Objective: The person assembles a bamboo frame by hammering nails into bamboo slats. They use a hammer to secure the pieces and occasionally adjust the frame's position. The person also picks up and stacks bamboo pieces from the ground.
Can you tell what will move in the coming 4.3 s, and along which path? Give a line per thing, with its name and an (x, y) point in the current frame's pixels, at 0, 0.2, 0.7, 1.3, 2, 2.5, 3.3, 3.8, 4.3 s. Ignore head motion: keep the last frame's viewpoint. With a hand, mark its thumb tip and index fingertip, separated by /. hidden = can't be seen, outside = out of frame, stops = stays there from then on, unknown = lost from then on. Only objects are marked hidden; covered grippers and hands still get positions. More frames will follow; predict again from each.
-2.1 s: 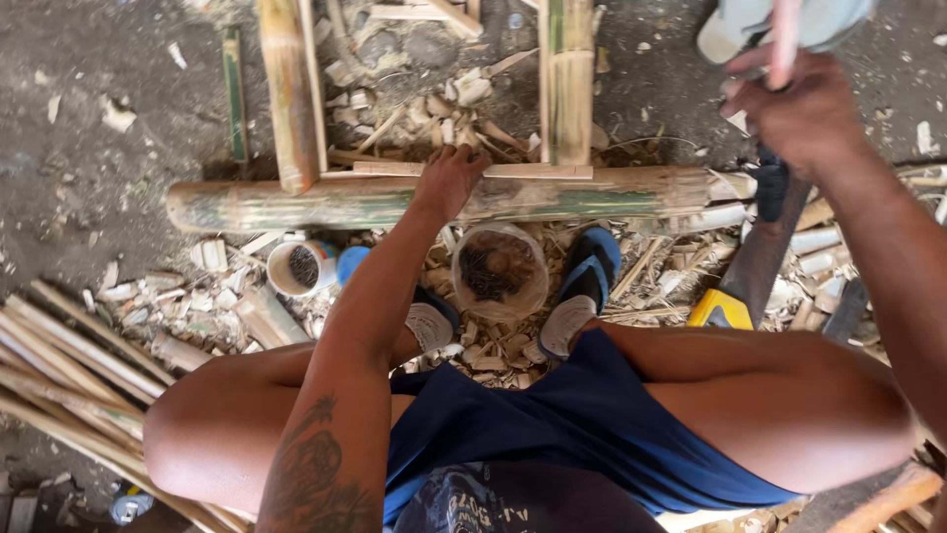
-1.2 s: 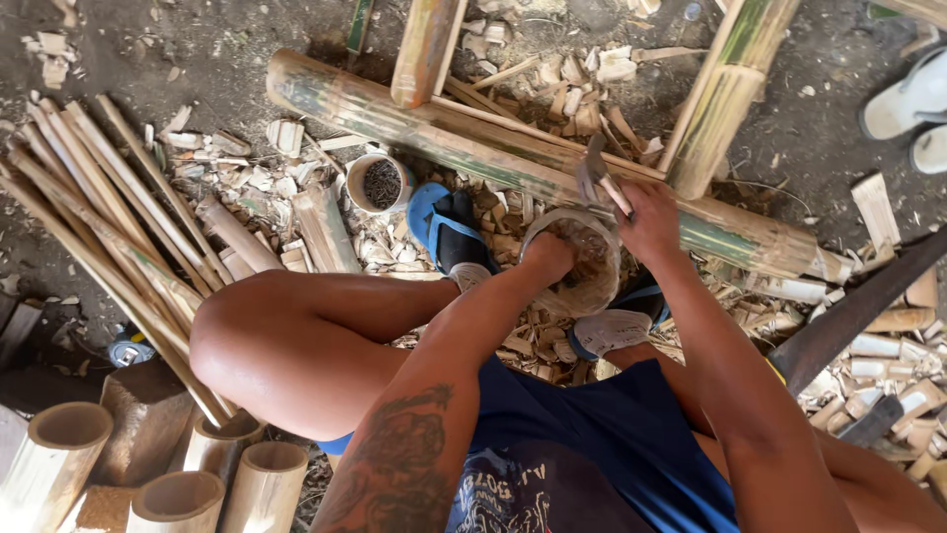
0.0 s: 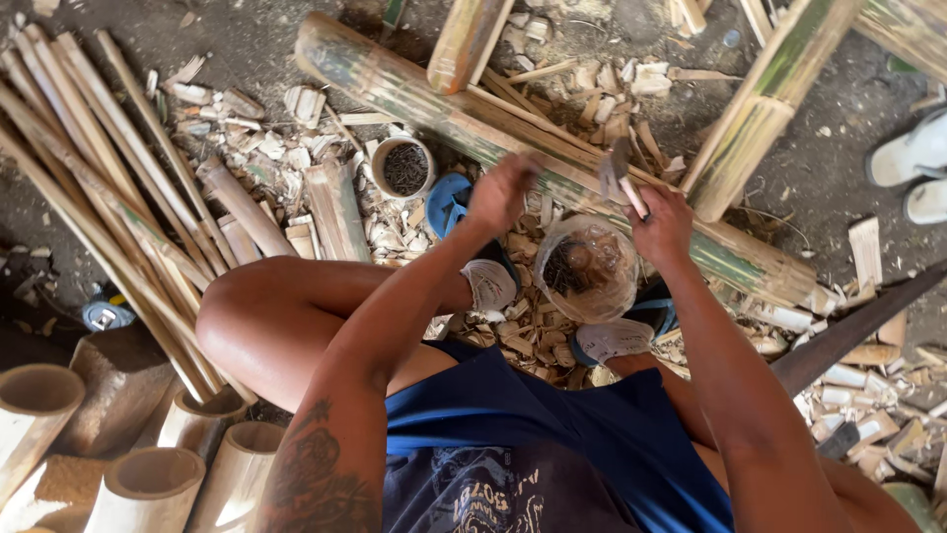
claw hammer: (630, 195) (633, 196) (631, 196) (552, 148) (490, 139) (498, 118) (603, 151) (620, 156) (623, 157)
left hand: (530, 176)/(537, 176) (455, 120)/(455, 111) (465, 113)/(465, 108) (465, 109)/(465, 105) (462, 115)/(465, 109) (462, 116)/(465, 109) (470, 114)/(470, 107) (575, 271)/(578, 260) (539, 279)/(539, 275)
right hand: (627, 209)/(633, 197) (626, 209)/(633, 197) (627, 209)/(636, 195) (549, 174)/(557, 161) (505, 171)/(509, 155) (504, 170)/(510, 157) (598, 195)/(619, 192) (615, 196)/(628, 191) (614, 195)/(628, 189)

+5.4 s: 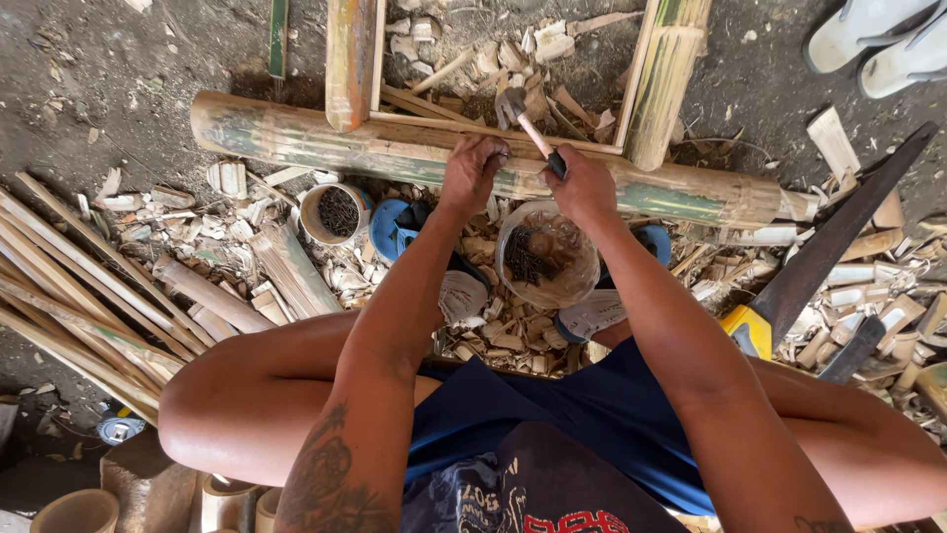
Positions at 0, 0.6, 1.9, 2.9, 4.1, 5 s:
claw hammer: (536, 138) (538, 193) (585, 155) (549, 139) (580, 182) (586, 175)
thin flat bamboo slat: (485, 147) (488, 149) (459, 148) (413, 141) stops
left hand: (503, 158)/(504, 154) (506, 160)/(505, 158) (455, 167)/(485, 151) (534, 266)/(533, 266) (522, 161)/(525, 156) (525, 163)/(526, 160)
right hand: (544, 175)/(557, 167) (556, 223)/(558, 214) (577, 198)/(589, 182) (543, 172)/(554, 164) (588, 215)/(588, 199) (587, 218)/(590, 208)

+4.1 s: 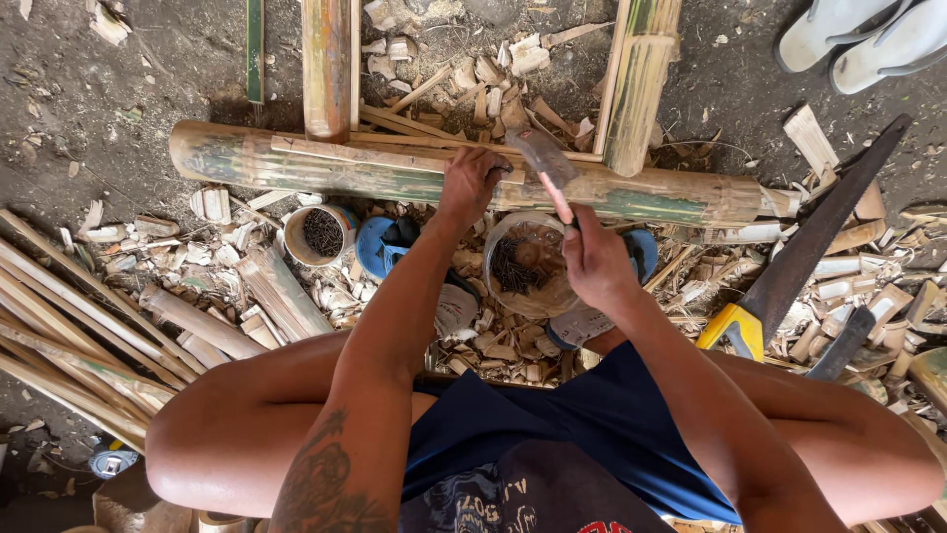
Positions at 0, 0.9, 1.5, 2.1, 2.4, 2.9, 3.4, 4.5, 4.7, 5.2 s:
claw hammer: (556, 194) (562, 187) outside outside hidden hidden hidden hidden hidden hidden
thin flat bamboo slat: (392, 158) (394, 159) (497, 115) outside hidden hidden hidden hidden hidden hidden
left hand: (501, 173)/(504, 168) (504, 175)/(505, 172) (492, 125)/(520, 92) outside unknown
right hand: (567, 227)/(566, 211) (565, 229)/(568, 219) (575, 25)/(581, 21) outside unknown

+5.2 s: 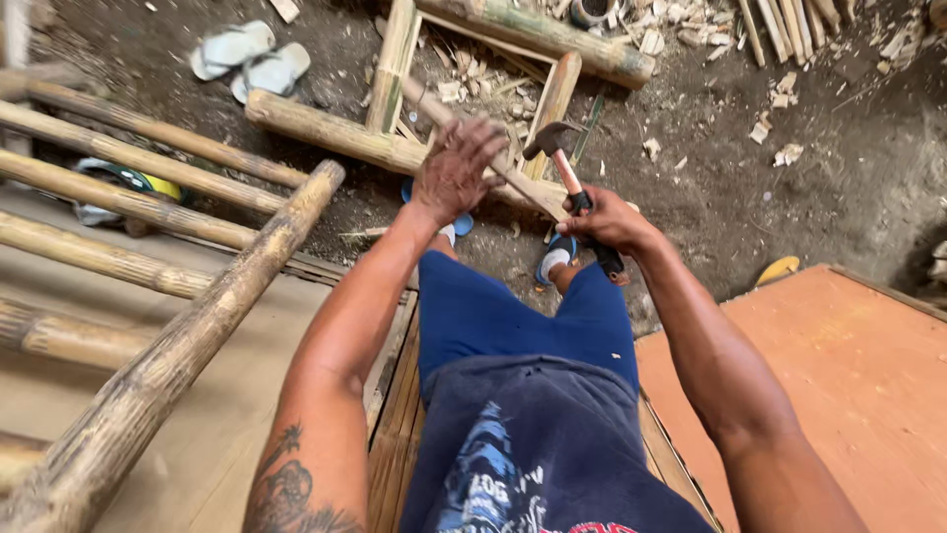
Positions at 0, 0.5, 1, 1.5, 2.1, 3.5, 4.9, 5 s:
claw hammer: (570, 178) (535, 108) (562, 89) (568, 121) (558, 121) (537, 129) (544, 117) (544, 119)
thin flat bamboo slat: (485, 152) (477, 79) (489, 101) (466, 145) (460, 150) stops
left hand: (501, 181)/(498, 142) (500, 100)/(490, 84) (491, 104)/(490, 100) (479, 149)/(478, 145) (476, 153)/(474, 153) (476, 152)/(469, 154) (489, 191)/(490, 156) (487, 197)/(488, 157)
right hand: (559, 228)/(570, 211) (518, 136)/(527, 132) (540, 94)/(546, 99) (546, 124)/(551, 132) (558, 131)/(559, 133) (531, 134)/(538, 141) (545, 122)/(548, 128) (546, 121)/(549, 127)

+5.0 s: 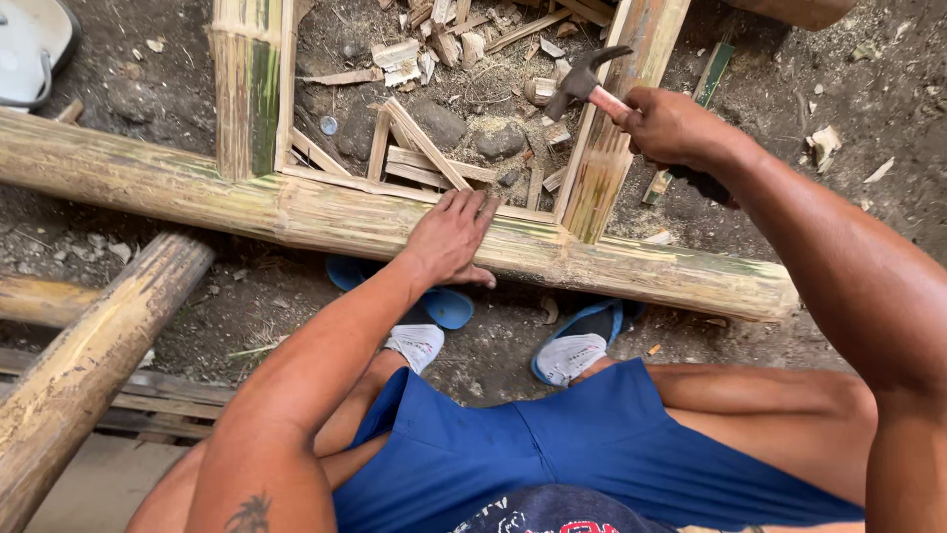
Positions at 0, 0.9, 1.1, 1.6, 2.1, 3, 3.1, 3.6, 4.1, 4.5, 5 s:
claw hammer: (614, 107) (616, 88) (607, 102) (581, 188) (607, 117) (314, 170) (316, 168) (402, 13) (361, 129) (352, 108) (397, 23)
thin flat bamboo slat: (420, 195) (410, 192) (413, 195) (412, 197) (413, 197) (389, 193) (395, 195) (392, 203) (397, 204) (389, 196) (391, 205)
left hand: (495, 283)/(489, 196) (499, 283)/(487, 195) (498, 283)/(488, 196) (498, 285)/(487, 198) (495, 287)/(486, 201) (405, 277)/(383, 190) (402, 274)/(381, 193) (402, 271)/(387, 183) stops
right hand: (624, 111)/(626, 123) (612, 87)/(616, 94) (604, 126)/(605, 130) (589, 125)/(596, 148) (591, 150)/(601, 175) (333, 180)/(316, 160) (331, 176)/(320, 158) (386, 51)/(389, 64) (365, 87)/(378, 105) (367, 96)/(378, 107) (381, 79)/(393, 84)

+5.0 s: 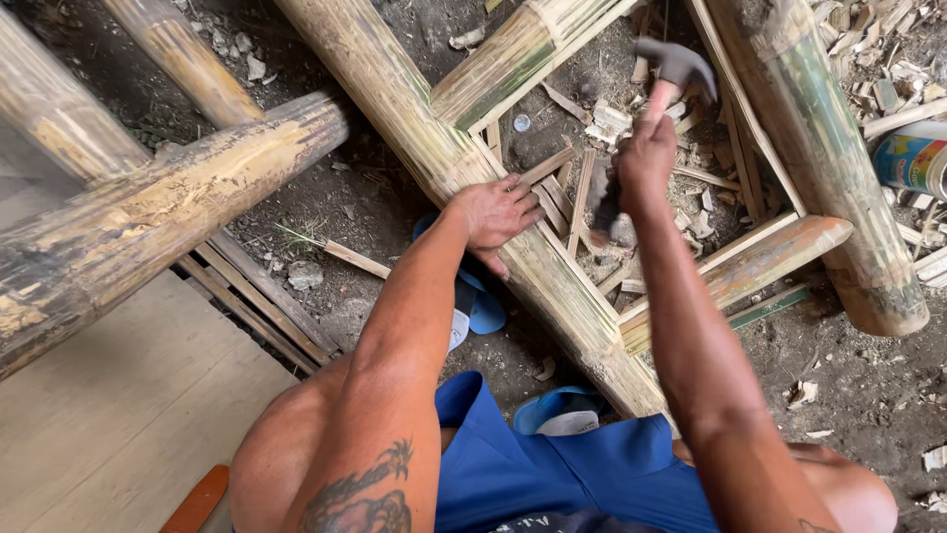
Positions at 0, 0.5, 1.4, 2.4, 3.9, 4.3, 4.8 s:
claw hammer: (654, 110) (550, 146) (617, 250) (609, 242) (732, 344) stops
thin flat bamboo slat: (545, 228) (551, 225) (556, 232) (559, 224) (619, 352) stops
left hand: (504, 278)/(540, 202) (506, 277)/(538, 204) (504, 278)/(539, 203) (505, 280)/(540, 203) (767, 509)/(749, 462) outside outside
right hand: (611, 135)/(608, 141) (556, 157)/(555, 170) (668, 233)/(659, 229) (634, 241)/(623, 251) outside/(835, 513) outside outside

